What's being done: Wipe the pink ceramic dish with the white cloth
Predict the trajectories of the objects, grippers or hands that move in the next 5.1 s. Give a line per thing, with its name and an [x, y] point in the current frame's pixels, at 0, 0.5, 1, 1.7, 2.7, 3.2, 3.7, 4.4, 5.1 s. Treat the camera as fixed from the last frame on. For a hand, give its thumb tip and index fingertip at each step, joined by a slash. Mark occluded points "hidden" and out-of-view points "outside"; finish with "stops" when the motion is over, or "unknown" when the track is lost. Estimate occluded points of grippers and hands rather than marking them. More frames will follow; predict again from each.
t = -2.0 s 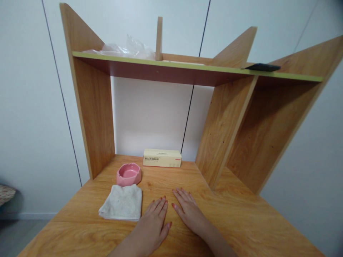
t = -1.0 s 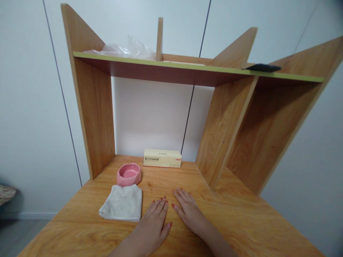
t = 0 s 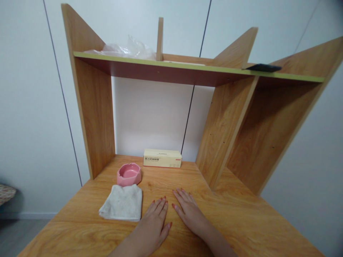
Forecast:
pink ceramic dish: [129, 174] [129, 174] [129, 174] [129, 174] [129, 174] [129, 176] [132, 175] [136, 173] [153, 189]
white cloth: [123, 203] [123, 203] [123, 203] [123, 203] [123, 203] [158, 190] [182, 184] [202, 170] [196, 202]
left hand: [171, 225]/[170, 205] [171, 225]/[170, 205] [170, 226]/[170, 206] [171, 225]/[170, 205] [141, 175]/[145, 167] [120, 171]/[116, 172] unknown

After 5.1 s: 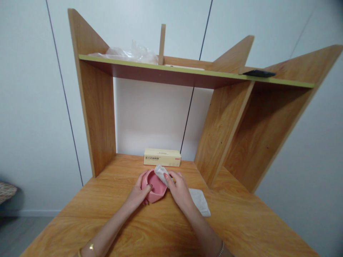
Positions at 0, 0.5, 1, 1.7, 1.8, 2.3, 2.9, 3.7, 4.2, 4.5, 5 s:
pink ceramic dish: [154, 186] [156, 185] [160, 188] [161, 184] [164, 184] [160, 188] [163, 190] [161, 187] [163, 190] [163, 192] [159, 188]
left hand: [151, 186]/[147, 172] [158, 193]/[157, 173] [164, 201]/[163, 175] [164, 196]/[153, 171] [165, 199]/[154, 172] [161, 199]/[156, 174] [162, 203]/[159, 177] [163, 199]/[156, 174] [162, 203]/[160, 177] [160, 204]/[161, 177] [162, 201]/[155, 175]
right hand: [167, 175]/[163, 177] [164, 187]/[167, 181] [169, 186]/[173, 179] [174, 185]/[173, 175] [172, 184]/[169, 177] [171, 185]/[178, 171] [172, 188]/[176, 173] [171, 186]/[178, 172] [172, 187]/[176, 174] [174, 189]/[175, 170] [171, 186]/[175, 174]

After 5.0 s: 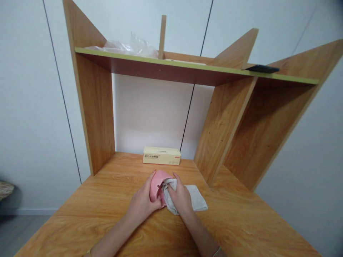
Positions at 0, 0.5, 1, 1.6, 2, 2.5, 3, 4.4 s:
pink ceramic dish: [159, 186] [162, 191] [164, 185] [162, 190] [164, 190] [159, 188] [164, 193] [162, 190]
left hand: [161, 200]/[154, 173] [164, 203]/[158, 174] [166, 202]/[156, 172] [160, 202]/[159, 175] [163, 200]/[161, 175] [159, 199]/[156, 174] [159, 205]/[163, 176] [162, 200]/[160, 173]
right hand: [171, 185]/[174, 172] [170, 186]/[175, 172] [174, 184]/[176, 170] [172, 186]/[179, 170] [172, 186]/[179, 168] [171, 185]/[179, 170] [172, 184]/[181, 166] [173, 189]/[179, 168]

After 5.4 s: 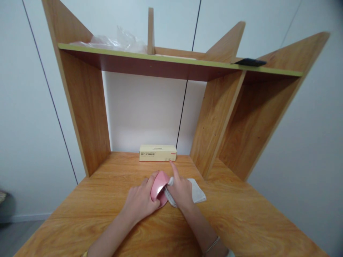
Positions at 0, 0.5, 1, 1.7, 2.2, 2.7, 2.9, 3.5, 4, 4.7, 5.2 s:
pink ceramic dish: [159, 187] [159, 177] [159, 184] [159, 179] [158, 185] [159, 186] [161, 187] [153, 187] stops
white cloth: [195, 191] [189, 192] [194, 192] [191, 190] [191, 190] [191, 187] [191, 189] [190, 189] [187, 186] [189, 187] [191, 187]
left hand: [158, 199]/[157, 173] [159, 191]/[147, 168] [159, 195]/[153, 172] [162, 192]/[152, 168] [159, 198]/[156, 171] [158, 199]/[158, 172] [160, 199]/[158, 173] [154, 189]/[148, 173] [155, 193]/[150, 173] [158, 192]/[152, 171] [155, 194]/[151, 172]
right hand: [169, 182]/[173, 162] [170, 177]/[174, 165] [168, 182]/[175, 164] [170, 179]/[176, 165] [167, 180]/[173, 162] [168, 181]/[172, 163] [168, 183]/[173, 166] [166, 181]/[172, 165] [162, 189]/[170, 171] [168, 183]/[172, 168] [168, 182]/[173, 165]

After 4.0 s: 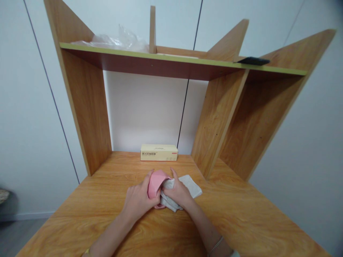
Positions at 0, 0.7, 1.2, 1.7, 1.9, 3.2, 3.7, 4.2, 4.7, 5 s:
pink ceramic dish: [157, 186] [158, 186] [156, 185] [158, 179] [158, 179] [159, 186] [158, 177] [161, 187] [161, 179] [162, 187]
white cloth: [188, 186] [190, 186] [192, 186] [190, 187] [187, 188] [191, 187] [172, 197] [190, 186] [174, 197] [173, 193]
left hand: [156, 192]/[151, 173] [159, 191]/[152, 170] [156, 193]/[152, 171] [162, 193]/[149, 169] [159, 192]/[150, 169] [163, 199]/[159, 172] [159, 191]/[151, 167] [159, 199]/[160, 173] [162, 196]/[158, 170] [163, 201]/[162, 172]
right hand: [163, 188]/[171, 171] [169, 182]/[173, 167] [169, 182]/[174, 165] [171, 180]/[175, 167] [169, 180]/[173, 167] [170, 182]/[175, 165] [167, 179]/[172, 167] [170, 183]/[175, 168] [168, 180]/[172, 168] [171, 179]/[177, 161]

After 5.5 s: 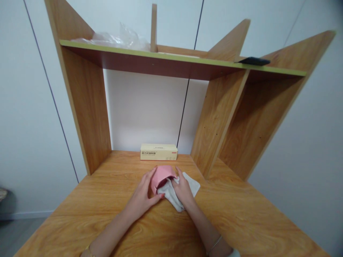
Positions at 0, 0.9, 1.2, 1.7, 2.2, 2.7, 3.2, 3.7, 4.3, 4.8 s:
pink ceramic dish: [162, 178] [148, 181] [133, 168] [143, 172] [183, 165] [191, 173] stops
white cloth: [174, 194] [171, 188] [168, 196] [164, 210] [164, 210] [168, 207] [173, 203] [178, 207] [181, 206] [178, 206]
left hand: [162, 193]/[156, 167] [140, 175]/[142, 170] [121, 168]/[126, 166] [131, 171]/[134, 163] [146, 179]/[146, 165] [146, 195]/[157, 181] [148, 190]/[146, 187] [150, 192]/[157, 188] [152, 209]/[159, 204] [144, 209]/[146, 208]
right hand: [171, 178]/[174, 166] [178, 179]/[177, 174] [182, 201]/[176, 197] [160, 174]/[162, 167] [191, 166]/[187, 169] [195, 174]/[198, 178] [200, 194]/[201, 194] [205, 203]/[210, 203] [205, 197]/[211, 195] [206, 201]/[212, 199]

